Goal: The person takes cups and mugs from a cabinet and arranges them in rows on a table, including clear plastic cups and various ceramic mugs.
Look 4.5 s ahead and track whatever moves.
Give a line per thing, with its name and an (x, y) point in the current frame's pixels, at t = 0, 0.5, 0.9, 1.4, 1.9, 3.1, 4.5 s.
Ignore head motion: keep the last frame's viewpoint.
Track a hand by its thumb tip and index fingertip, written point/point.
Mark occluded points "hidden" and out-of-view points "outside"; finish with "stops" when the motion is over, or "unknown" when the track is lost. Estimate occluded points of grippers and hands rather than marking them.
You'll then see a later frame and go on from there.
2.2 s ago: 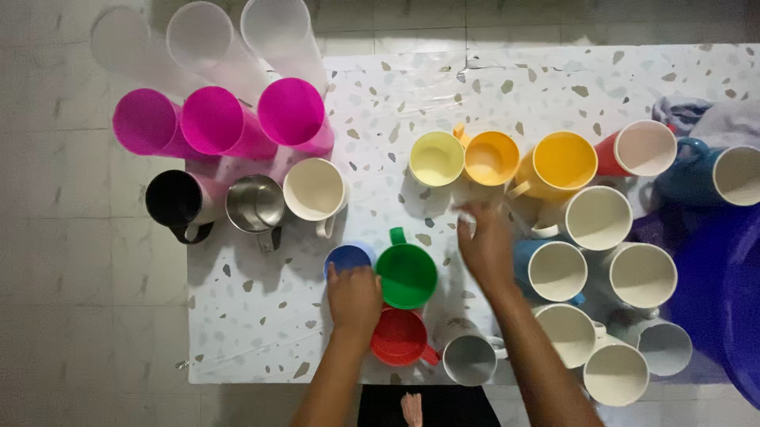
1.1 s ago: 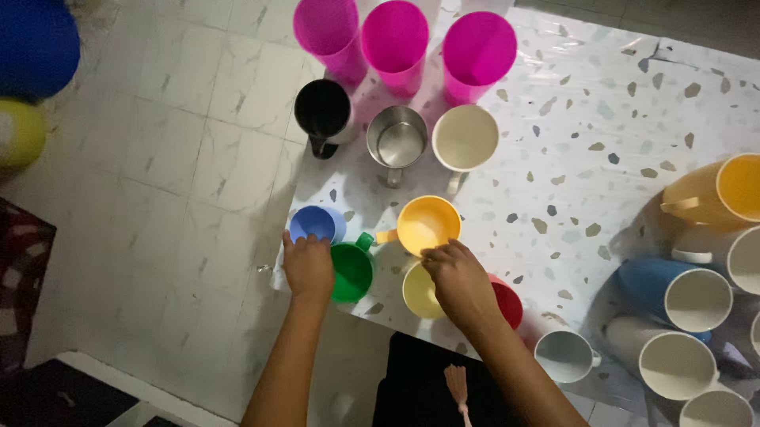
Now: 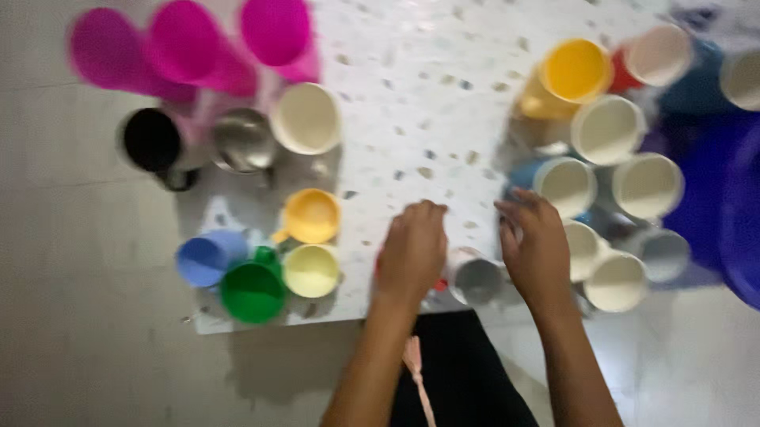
cream ceramic mug: (578, 250) (578, 250) (566, 248) (531, 235) (426, 76) outside hidden
left hand: (441, 227)/(446, 210) (511, 253)/(501, 237) (495, 263)/(485, 250) (460, 219)/(447, 207) (413, 156)/(394, 116) (400, 137)/(392, 84) (377, 123)/(391, 61)
right hand: (502, 223)/(501, 203) (593, 231)/(618, 213) (593, 235)/(589, 223) (556, 214)/(556, 203) (442, 88)/(453, 63) outside (469, 133)/(471, 119)

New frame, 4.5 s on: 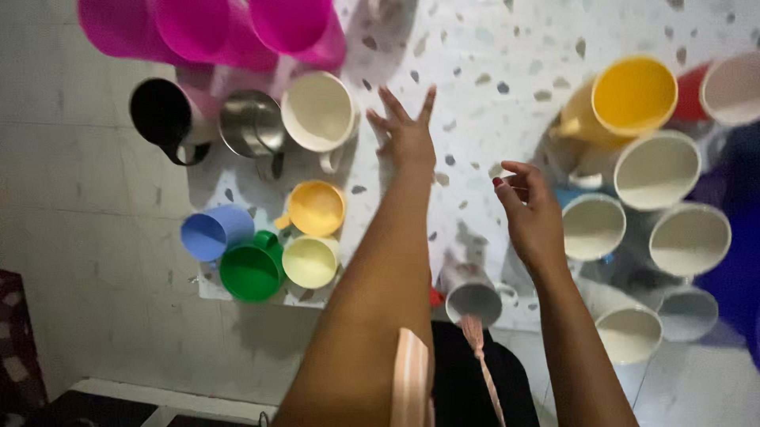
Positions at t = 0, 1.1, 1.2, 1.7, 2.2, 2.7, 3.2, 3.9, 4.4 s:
cream ceramic mug: (622, 330) (635, 342) (634, 351) (549, 243) (403, 83) (402, 92) (405, 86) stops
left hand: (406, 145)/(430, 82) (627, 381)/(610, 334) (624, 387)/(603, 355) (453, 235)/(447, 208) (426, 208)/(429, 172) (429, 207)/(428, 167) (422, 227)/(426, 179) (427, 216)/(437, 180) (418, 195)/(435, 171)
right hand: (499, 187)/(505, 169) (637, 369)/(627, 355) (643, 379)/(629, 369) (579, 273)/(566, 265) (414, 107)/(428, 102) (402, 118)/(426, 117) (438, 20)/(464, 27) outside (593, 203)/(630, 171)

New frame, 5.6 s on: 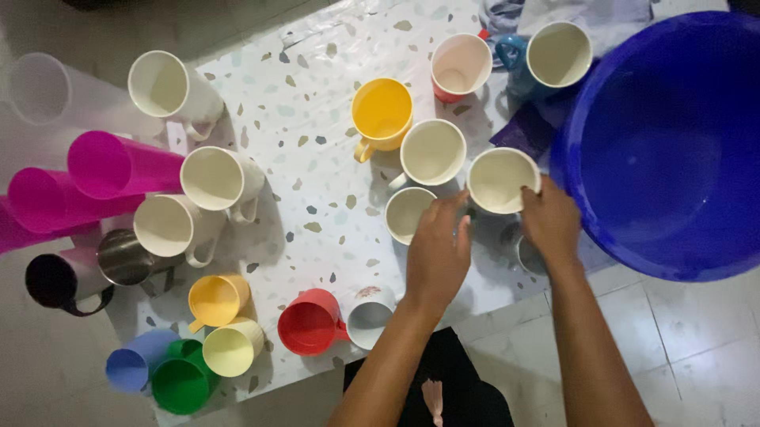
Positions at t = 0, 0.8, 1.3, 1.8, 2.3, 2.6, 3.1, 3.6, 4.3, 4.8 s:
cream ceramic mug: (502, 181) (283, 62) (237, 54) (231, 49) (221, 45) stops
cream ceramic mug: (432, 153) (432, 153) (432, 153) (432, 153) (432, 153) (432, 153) (448, 142) (433, 146) (302, 133) (284, 140)
left hand: (467, 219)/(464, 192) (329, 241)/(326, 181) (319, 227)/(328, 175) (322, 221)/(327, 173) (308, 234)/(323, 173) (306, 232)/(322, 172) (381, 188)/(370, 169) (337, 183)/(343, 167) (319, 163)/(288, 160) (285, 154)/(288, 167)
right hand: (526, 187)/(531, 179) (297, 85)/(308, 60) (249, 73)/(272, 50) (250, 72)/(282, 52) (364, 116)/(375, 89) (460, 188)/(470, 166) (457, 160)/(453, 169) (454, 166)/(456, 173) (317, 125)/(329, 111) (298, 129)/(302, 113)

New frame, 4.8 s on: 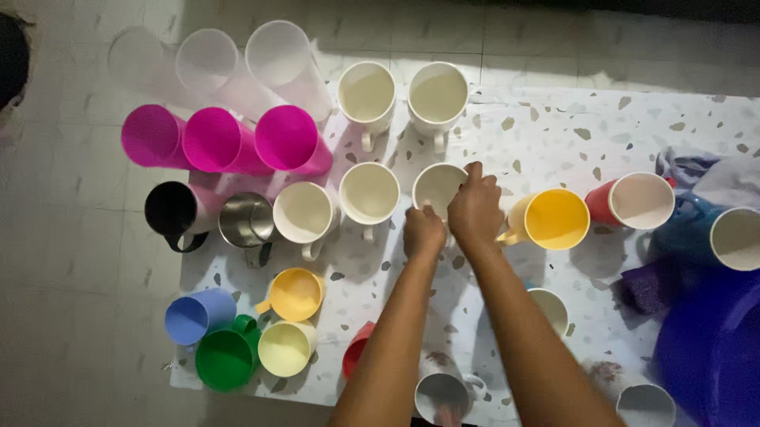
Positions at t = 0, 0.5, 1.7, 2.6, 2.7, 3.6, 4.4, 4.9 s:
large yellow mug: (552, 219) (552, 219) (552, 219) (552, 219) (552, 219) (570, 207) (487, 278) (486, 273)
blue mug with cream interior: (543, 313) (543, 313) (543, 313) (543, 313) (543, 313) (550, 328) (583, 234) (519, 91)
left hand: (432, 203)/(422, 211) (430, 213)/(423, 212) (431, 204)/(423, 212) (476, 306)/(455, 278) (495, 335)/(476, 305) (554, 229)/(528, 212) (458, 275)/(446, 255) (456, 268)/(438, 253)
right hand: (459, 190)/(469, 177) (464, 195)/(469, 176) (465, 190)/(466, 172) (535, 315)/(546, 293) (575, 355)/(592, 336) (550, 346)/(556, 333) (585, 252)/(582, 247) (521, 105)/(516, 108)

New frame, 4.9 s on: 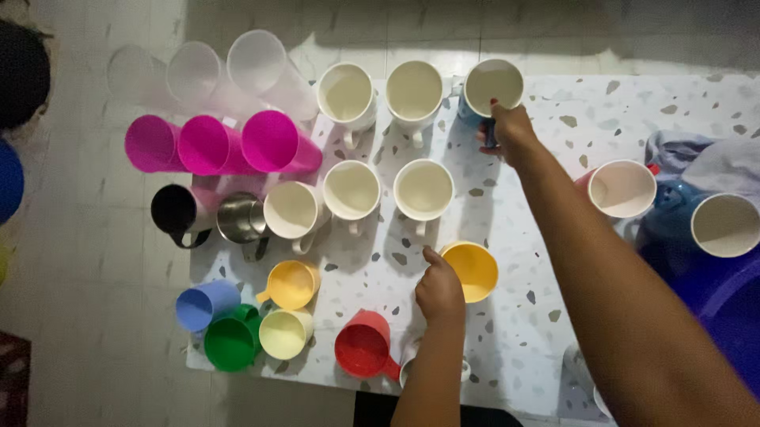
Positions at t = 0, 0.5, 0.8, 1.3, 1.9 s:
dark teal mug with cream interior: (705, 222) (705, 222) (705, 222) (705, 222) (723, 195)
right hand: (495, 106)/(492, 108) (496, 111)/(519, 106) (514, 249)/(519, 240) (722, 229)/(656, 229) (712, 210)/(705, 202)

